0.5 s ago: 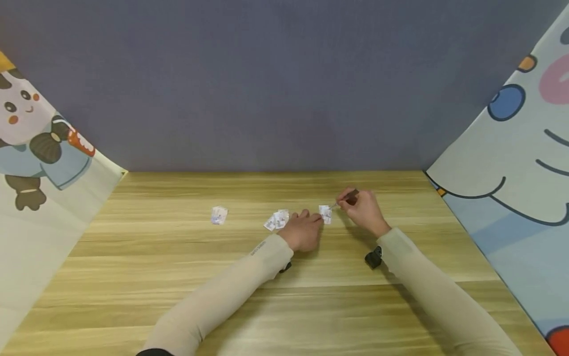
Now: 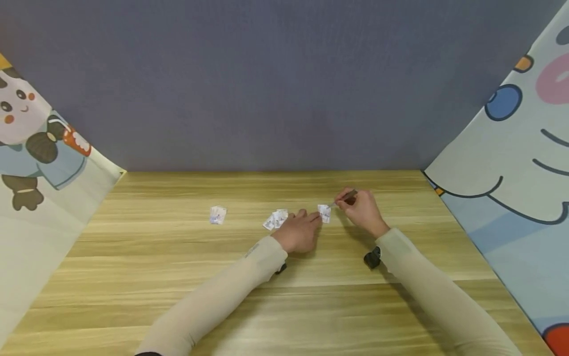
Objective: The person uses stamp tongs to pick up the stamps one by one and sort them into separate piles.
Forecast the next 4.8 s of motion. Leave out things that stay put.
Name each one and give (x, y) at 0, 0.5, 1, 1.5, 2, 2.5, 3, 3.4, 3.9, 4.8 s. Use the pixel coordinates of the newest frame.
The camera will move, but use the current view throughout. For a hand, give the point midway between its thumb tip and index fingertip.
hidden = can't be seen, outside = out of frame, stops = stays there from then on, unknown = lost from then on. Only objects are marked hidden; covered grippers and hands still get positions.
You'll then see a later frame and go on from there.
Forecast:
metal stamp tongs: (343, 198) (320, 200) (296, 204) (293, 202) (292, 202) (305, 194) (339, 193) (344, 198) (345, 200) (314, 198)
small white postage stamp: (279, 217) (279, 217) (279, 217) (279, 217) (279, 218) (287, 210) (321, 211) stops
left hand: (322, 229) (288, 229) (279, 239) (280, 240) (280, 239) (281, 236) (311, 228) (324, 233) (324, 236) (288, 231)
right hand: (339, 202) (314, 205) (292, 209) (289, 206) (288, 205) (300, 197) (334, 196) (340, 202) (341, 204) (309, 202)

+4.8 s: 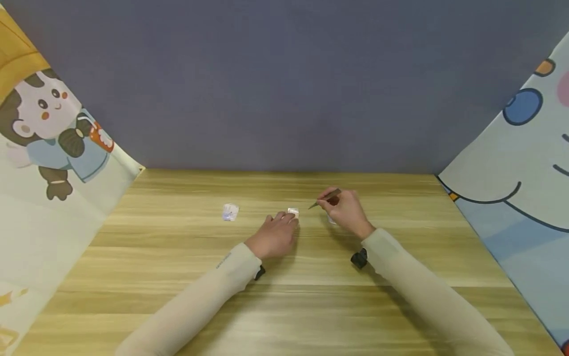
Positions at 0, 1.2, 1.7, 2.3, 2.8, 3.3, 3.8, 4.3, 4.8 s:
metal stamp tongs: (325, 199) (312, 189) (291, 186) (257, 186) (244, 196) (244, 196) (258, 191) (296, 188) (306, 195)
small pinkish postage stamp: (293, 213) (292, 208) (271, 203) (241, 206) (230, 211) stops
left hand: (298, 230) (289, 233) (260, 224) (234, 219) (235, 225) (234, 227) (245, 224) (275, 224) (289, 228)
right hand: (320, 202) (306, 194) (286, 189) (253, 189) (240, 199) (241, 201) (253, 196) (293, 192) (303, 199)

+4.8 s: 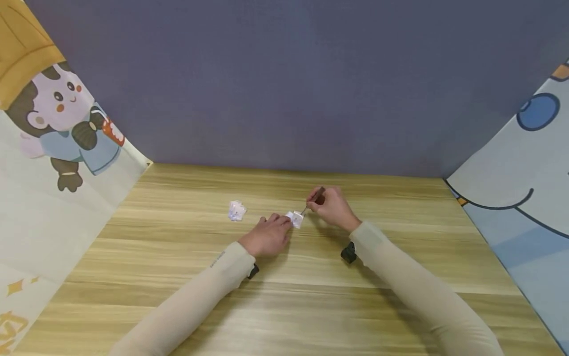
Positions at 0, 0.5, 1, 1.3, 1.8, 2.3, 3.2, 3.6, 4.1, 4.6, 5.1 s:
metal stamp tongs: (313, 200) (316, 194) (306, 187) (284, 187) (254, 187) (249, 191) (291, 192) (299, 198) (308, 201) (309, 196) (349, 187)
small pinkish postage stamp: (296, 219) (298, 213) (284, 202) (264, 204) (240, 207) (238, 205) stops
small white postage stamp: (286, 222) (286, 222) (286, 222) (286, 222) (286, 222) (286, 222) (286, 222) (286, 222) (286, 222) (290, 216) (330, 212)
left hand: (294, 232) (294, 234) (279, 228) (254, 223) (239, 217) (241, 222) (265, 224) (276, 226) (284, 231) (284, 231) (281, 224)
right hand: (310, 204) (312, 199) (302, 189) (280, 191) (251, 190) (247, 195) (287, 196) (296, 201) (305, 205) (306, 200) (346, 191)

